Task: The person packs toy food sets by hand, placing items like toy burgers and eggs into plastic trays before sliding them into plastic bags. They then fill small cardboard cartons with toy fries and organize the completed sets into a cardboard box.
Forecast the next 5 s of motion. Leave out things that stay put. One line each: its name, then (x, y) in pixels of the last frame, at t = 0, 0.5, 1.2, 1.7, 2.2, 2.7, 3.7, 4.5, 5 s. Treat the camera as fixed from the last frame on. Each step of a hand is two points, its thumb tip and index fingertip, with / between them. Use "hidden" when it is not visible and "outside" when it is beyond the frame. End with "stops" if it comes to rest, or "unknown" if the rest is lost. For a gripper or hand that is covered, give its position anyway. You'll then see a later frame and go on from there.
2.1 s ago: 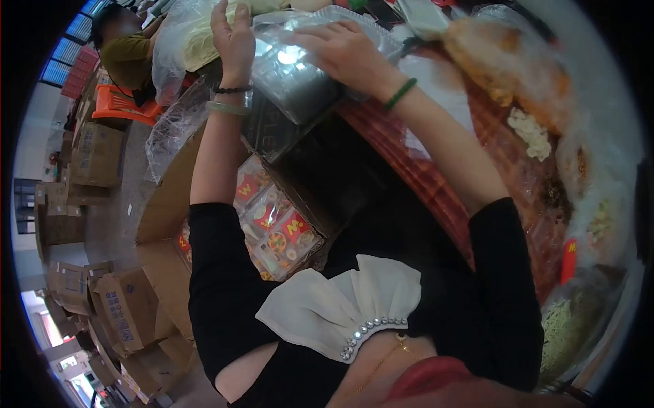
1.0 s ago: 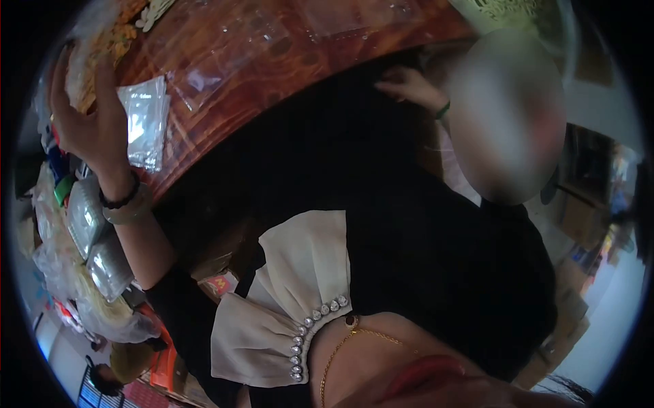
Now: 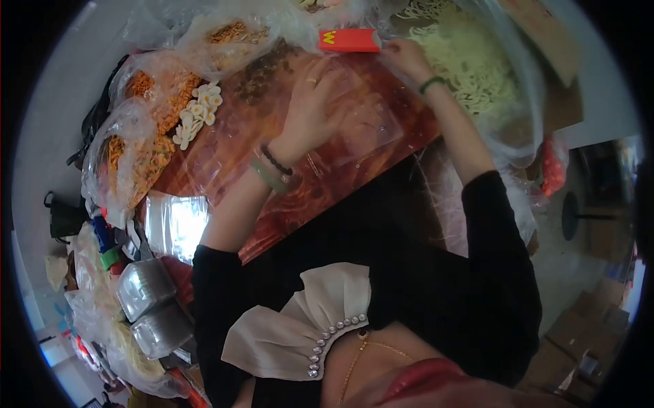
red fry carton: hidden (369, 40) (386, 20) (389, 51) (407, 68) (421, 76) (427, 62) (433, 56) (429, 50)
handful of pale yellow toy fries: hidden hidden hidden hidden hidden hidden (442, 35) (439, 31) (427, 33)
left hand: (344, 103)/(343, 70) (371, 51)/(368, 17) (385, 15)/(380, 11) (384, 43)/(387, 40) (403, 60)/(405, 60) (419, 68)/(420, 68) (426, 59)/(426, 57) (436, 55)/(430, 52) (434, 52)/(426, 45)
right hand: (382, 50)/(384, 46) (377, 45)/(378, 47) (418, 27)/(418, 23) (439, 44)/(442, 29) (446, 57)/(453, 49) (439, 56)/(446, 49) (448, 47)/(454, 38) (447, 45)/(448, 37) (441, 46)/(434, 37)

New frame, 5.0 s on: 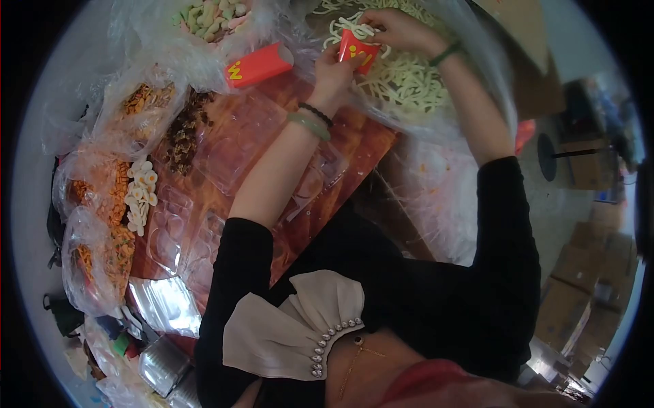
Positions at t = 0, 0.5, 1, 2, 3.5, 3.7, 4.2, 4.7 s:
red fry carton: (358, 52) (356, 49) (356, 53) (333, 63) (218, 141) (215, 163) (225, 157) (225, 157)
handful of pale yellow toy fries: (353, 29) (348, 27) (349, 31) (338, 42) (215, 114) (215, 124) (215, 146) (215, 146)
left hand: (365, 54)/(353, 45) (361, 51)/(351, 38) (361, 55)/(352, 40) (332, 65)/(328, 48) (242, 136)/(221, 120) (236, 169)/(183, 150) (228, 159)/(185, 137) (287, 68)/(271, 31)
right hand: (372, 40)/(362, 31) (370, 38)/(360, 31) (352, 30)/(352, 26) (380, 26)/(386, 26) (227, 123)/(227, 118) (209, 149)/(208, 141) (220, 113)/(218, 106) (292, 65)/(293, 60)

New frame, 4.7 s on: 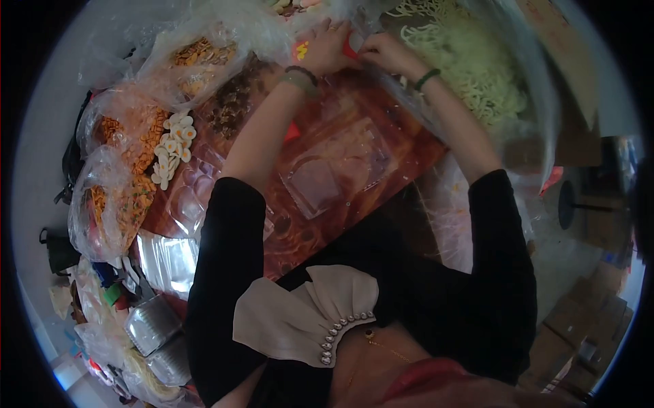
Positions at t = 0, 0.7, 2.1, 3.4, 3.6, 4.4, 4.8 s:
red fry carton: (350, 46) (409, 31) (415, 63) (437, 65) stops
left hand: (356, 60)/(348, 20) (406, 42)/(386, 14) (413, 65)/(408, 53) (441, 69)/(433, 59) (436, 68)/(429, 56) (435, 68)/(434, 60) (435, 74)/(433, 59)
right hand: (361, 58)/(362, 54) (445, 46)/(447, 40) (443, 76)/(450, 57) (439, 66)/(442, 51) (447, 61)/(448, 47) (443, 56)/(439, 43) (442, 56)/(441, 47)

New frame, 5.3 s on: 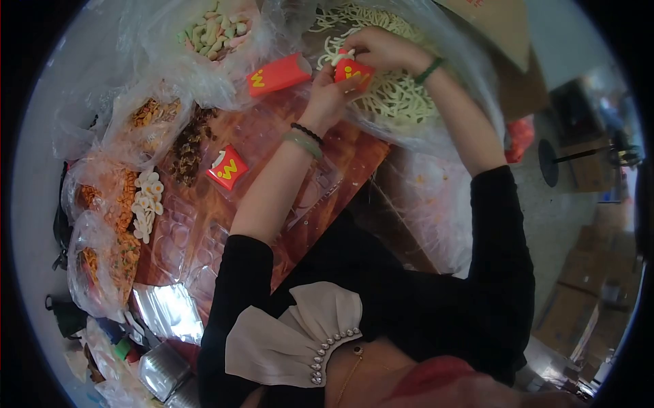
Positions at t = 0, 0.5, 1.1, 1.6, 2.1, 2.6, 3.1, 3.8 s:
red fry carton: (352, 75) (345, 72) (340, 74) (333, 81) (263, 136) (269, 214) (281, 209) (281, 209)
handful of pale yellow toy fries: (339, 54) (342, 47) (341, 52) hidden hidden hidden (260, 194) (260, 194)
left hand: (357, 73)/(352, 58) (351, 76)/(345, 60) (343, 78)/(337, 60) (340, 86)/(332, 70) (282, 148)/(262, 128) (287, 227)/(229, 201) (272, 189)/(221, 155) (321, 77)/(303, 45)
right hand: (355, 58)/(347, 48) (352, 52)/(353, 46) (362, 60)/(363, 54) (345, 77)/(343, 72) (271, 145)/(269, 139) (259, 203)/(253, 198) (297, 73)/(299, 66) (316, 67)/(320, 66)

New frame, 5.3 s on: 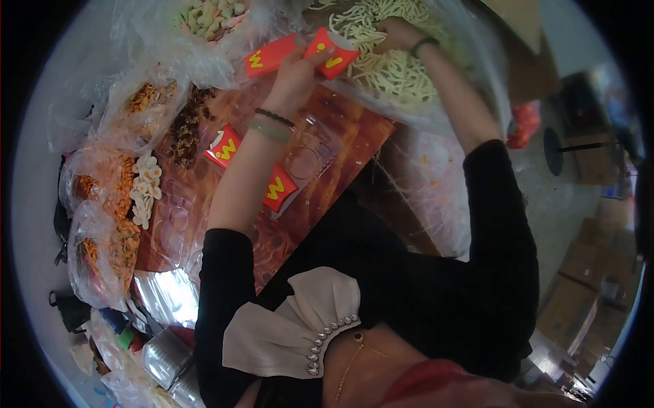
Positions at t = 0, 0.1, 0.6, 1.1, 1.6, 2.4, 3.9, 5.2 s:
red fry carton: (331, 54) (332, 57) (349, 61) (363, 44) (357, 45) (337, 37) (255, 138) (183, 244)
handful of pale yellow toy fries: hidden hidden hidden (350, 21) (345, 23) (340, 14) (235, 118) (157, 240)
left hand: (328, 46)/(326, 40) (328, 50)/(325, 45) (348, 55)/(347, 52) (368, 43)/(361, 37) (359, 46)/(349, 31) (335, 37)/(332, 23) (263, 143)/(250, 122) (184, 248)/(170, 233)
right hand: (376, 53)/(375, 35) (376, 51)/(379, 37) (371, 51)/(378, 38) (372, 32)/(369, 20) (368, 30)/(359, 23) (374, 15)/(385, 2) (252, 126)/(244, 113) (168, 228)/(160, 225)

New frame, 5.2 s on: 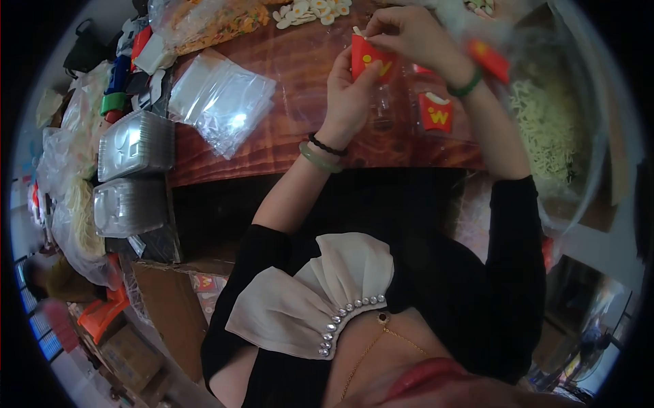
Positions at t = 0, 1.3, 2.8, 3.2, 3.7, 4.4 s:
red fry carton: (372, 60) (304, 53) stops
red fry carton: hidden hidden (530, 83) (533, 100) (532, 117) (531, 126)
handful of pale yellow toy fries: (359, 32) (308, 28) hidden hidden hidden hidden
left hand: (375, 63)/(365, 44) (337, 26)/(324, 2) (534, 86)/(532, 82) (537, 104)/(533, 100) (537, 121)/(534, 116) (535, 128)/(530, 124)
right hand: (376, 39)/(366, 30) (442, 37)/(441, 34) (536, 119)/(542, 115) (543, 138)/(551, 136) (537, 131)/(544, 126) (542, 131)/(545, 129)

